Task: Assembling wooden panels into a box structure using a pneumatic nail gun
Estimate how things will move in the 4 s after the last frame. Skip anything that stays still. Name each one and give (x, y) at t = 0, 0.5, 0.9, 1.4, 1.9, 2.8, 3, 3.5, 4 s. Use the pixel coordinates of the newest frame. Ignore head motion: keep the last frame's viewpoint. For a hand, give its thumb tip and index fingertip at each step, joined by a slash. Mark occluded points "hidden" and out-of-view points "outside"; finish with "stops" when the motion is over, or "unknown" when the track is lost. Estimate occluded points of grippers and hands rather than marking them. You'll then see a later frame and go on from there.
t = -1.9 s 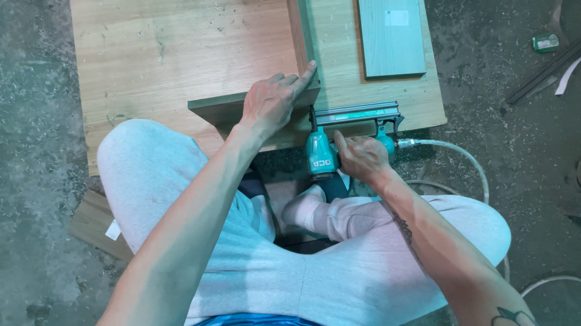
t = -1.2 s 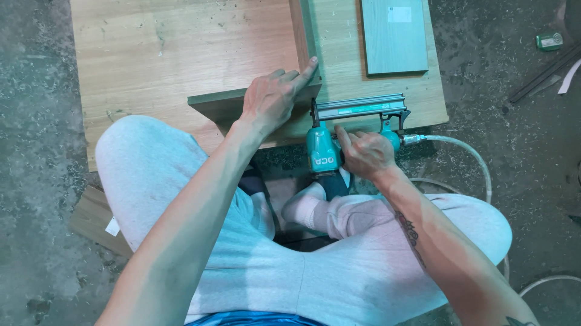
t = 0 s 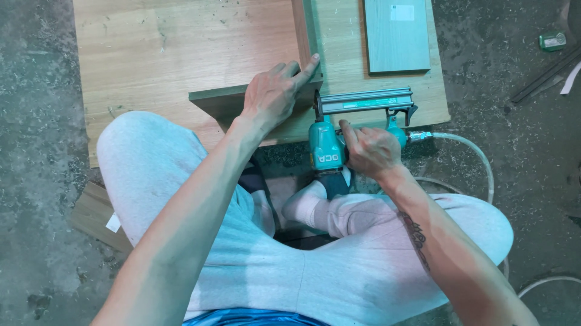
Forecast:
teal pneumatic nail gun: (342, 128) (341, 127) (342, 127) (341, 128) (343, 129) (390, 109) (400, 119) stops
left hand: (295, 83)/(317, 55) (296, 83)/(316, 55) (297, 84)/(316, 56) (296, 83)/(316, 55) (295, 84)/(316, 55) (258, 108)/(260, 92) (252, 103)/(251, 93) (171, 118)/(163, 92) (194, 163)/(177, 134)
right hand: (349, 133)/(344, 118) (349, 134)/(344, 116) (350, 133)/(345, 117) (350, 131)/(348, 128) (351, 138)/(343, 116) (350, 126)/(354, 86) (311, 114)/(320, 80) (322, 121)/(330, 98) (327, 136)/(340, 116)

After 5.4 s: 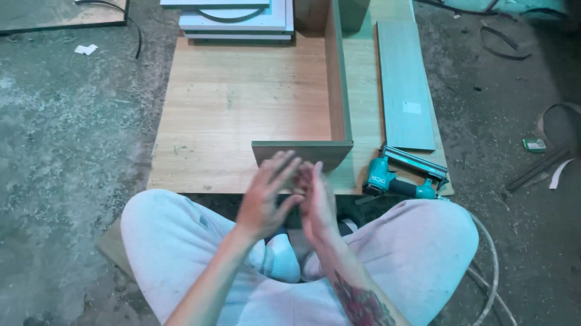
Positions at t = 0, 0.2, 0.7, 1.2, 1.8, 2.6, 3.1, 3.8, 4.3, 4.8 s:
joined wooden panel assembly: (337, 86) (337, 86) (337, 86) (337, 86) (337, 86) (337, 86) (337, 86) (337, 86) (350, 69) (350, 89)
long wooden panel with white label: (404, 81) (404, 81) (404, 81) (404, 81) (404, 81) (428, 69) (414, 105) (393, 82) (241, 48) (249, 78)
left hand: (295, 190)/(291, 155) (276, 164)/(306, 154) (123, 242)/(103, 234) (191, 239)/(184, 235) (177, 268)/(169, 266) (151, 165)/(142, 152) (380, 156)/(377, 146) (384, 133)/(377, 120) (233, 47)/(232, 33) (243, 82)/(244, 75)
right hand: (319, 163)/(317, 163) (284, 195)/(276, 171) (369, 151)/(362, 130) (385, 133)/(389, 125) (379, 128)/(438, 111) (447, 108)/(479, 89) (452, 117)/(428, 130) (339, 176)/(370, 158) (328, 156)/(332, 120) (344, 169)/(354, 162)

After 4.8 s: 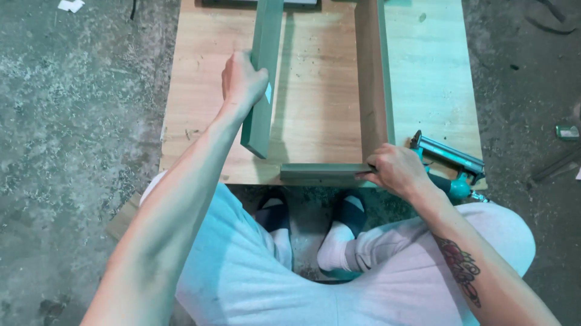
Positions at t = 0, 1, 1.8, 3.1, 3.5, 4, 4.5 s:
long wooden panel with white label: (264, 68) (292, 80) (290, 72) (295, 79) (292, 80) (289, 80) (286, 82)
left hand: (258, 73)/(259, 64) (289, 94)/(288, 83) (298, 96)/(293, 84) (318, 117)/(306, 82) (305, 182)/(268, 154) (287, 174)/(283, 155) (289, 173)/(285, 155)
right hand: (363, 176)/(375, 168) (360, 172)/(371, 163) (359, 166)/(374, 159) (324, 173)/(330, 147) (387, 125)/(409, 114) (382, 122)/(386, 112) (386, 121)/(390, 109)

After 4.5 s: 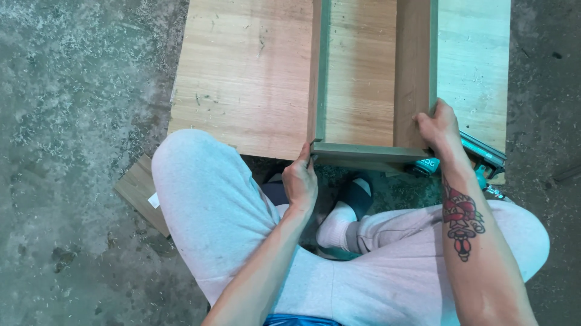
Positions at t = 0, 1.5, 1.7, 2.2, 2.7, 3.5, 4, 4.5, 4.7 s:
joined wooden panel assembly: (416, 71) (414, 80) (412, 81) (412, 81) (412, 82) (417, 75) (422, 78) (414, 75) (413, 75)
long wooden panel with white label: (320, 63) (321, 70) (319, 73) (318, 74) (319, 75) (324, 70) stops
right hand: (418, 116)/(424, 104) (426, 149)/(429, 151) (426, 147)/(430, 151) (427, 147)/(430, 154) (437, 152)/(430, 156) (331, 160)/(330, 112) (338, 160)/(344, 145) (332, 158)/(336, 140) (326, 156)/(328, 123)

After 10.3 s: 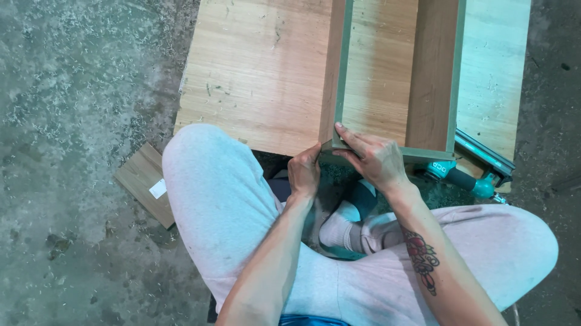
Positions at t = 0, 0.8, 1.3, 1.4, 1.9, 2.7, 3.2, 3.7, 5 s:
joined wooden panel assembly: (436, 72) (437, 74) (441, 78) (439, 77) (432, 82) (434, 88) (435, 91) (433, 94) (430, 93)
left hand: (317, 153)/(323, 143) (325, 148)/(332, 139) (334, 160)/(331, 111) (334, 160)/(343, 85) (325, 146)/(339, 130) (332, 146)/(342, 129) (327, 154)/(339, 131) (329, 147)/(340, 132) (322, 156)/(337, 143)
right hand: (339, 149)/(335, 126) (343, 151)/(337, 129) (343, 151)/(338, 128) (342, 151)/(339, 128) (341, 154)/(341, 135) (344, 163)/(344, 142) (343, 158)/(343, 140) (342, 160)/(348, 146) (333, 161)/(336, 151)

